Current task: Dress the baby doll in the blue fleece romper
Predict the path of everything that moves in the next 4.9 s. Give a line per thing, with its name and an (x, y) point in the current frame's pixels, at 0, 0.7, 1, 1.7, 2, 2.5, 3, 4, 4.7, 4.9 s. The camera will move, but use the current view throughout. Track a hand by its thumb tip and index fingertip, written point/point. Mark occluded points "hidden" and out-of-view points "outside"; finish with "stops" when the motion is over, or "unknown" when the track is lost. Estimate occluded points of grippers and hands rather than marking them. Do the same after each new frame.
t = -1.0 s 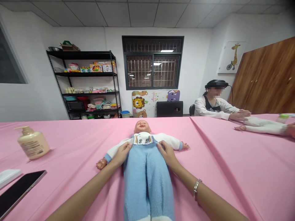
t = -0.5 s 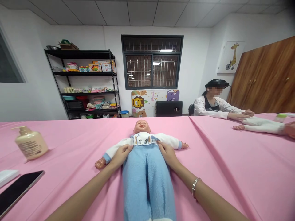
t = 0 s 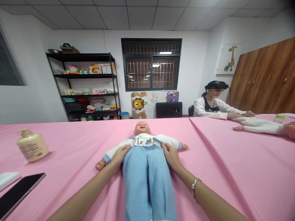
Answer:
left hand: (132, 146)/(134, 148) (130, 155)/(134, 148) (130, 154)/(134, 149) (129, 157)/(129, 160) (122, 148)/(122, 144) (160, 148)/(163, 149) (159, 144)/(161, 138) (158, 146)/(158, 141) (167, 157)/(167, 148) (172, 163)/(169, 150)
right hand: (162, 145)/(161, 147) (160, 159)/(159, 161) (161, 152)/(162, 154) (159, 149)/(156, 150) (162, 147)/(162, 146) (166, 143)/(165, 144) (176, 146)/(180, 139) (162, 145)/(160, 140) (162, 139)/(162, 140) unknown

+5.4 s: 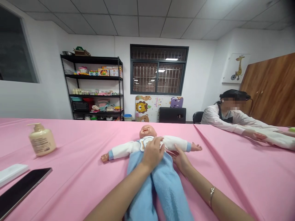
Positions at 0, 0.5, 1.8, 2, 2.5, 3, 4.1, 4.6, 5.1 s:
baby doll: (147, 152) (154, 153) (154, 153) (154, 153) (154, 153) (153, 153) (151, 148) (151, 151) (151, 153)
left hand: (163, 144)/(163, 139) (135, 150)/(133, 156) (142, 154)/(143, 152) (140, 154)/(141, 155) (136, 155)/(137, 155) (137, 160)/(139, 159) unknown
right hand: (175, 144)/(169, 147) (166, 152)/(165, 157) (167, 157)/(174, 158) (168, 154)/(175, 158) (168, 152)/(178, 159) (171, 167)/(168, 161) (162, 161)/(159, 158) (170, 153)/(170, 154) (169, 151)/(165, 145)

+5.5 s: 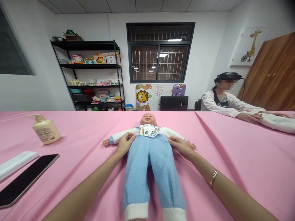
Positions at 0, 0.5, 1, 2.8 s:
baby doll: (148, 139) (148, 139) (148, 139) (146, 132)
left hand: (136, 135)/(135, 136) (136, 136)/(135, 138) (134, 134)/(133, 138) (141, 126)/(144, 126)
right hand: (167, 140)/(165, 144) (151, 158)/(156, 158) (135, 205)/(138, 201) unknown

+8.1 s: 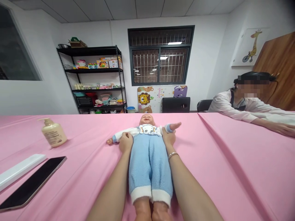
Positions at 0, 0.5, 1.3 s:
left hand: (128, 134)/(128, 135) (130, 136)/(129, 137) (135, 133)/(134, 137)
right hand: (163, 127)/(170, 130) (174, 135)/(177, 131) (166, 132)/(166, 134)

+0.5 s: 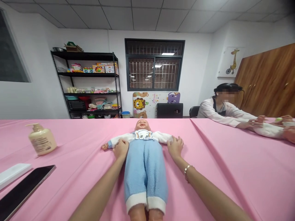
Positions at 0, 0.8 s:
left hand: (126, 142)/(125, 143) (131, 139)/(130, 143)
right hand: (169, 141)/(172, 137) (161, 137)/(162, 139)

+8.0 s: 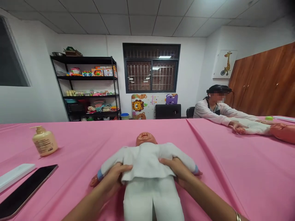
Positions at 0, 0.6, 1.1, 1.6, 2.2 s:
baby doll: (148, 172) (144, 148) (143, 138) stops

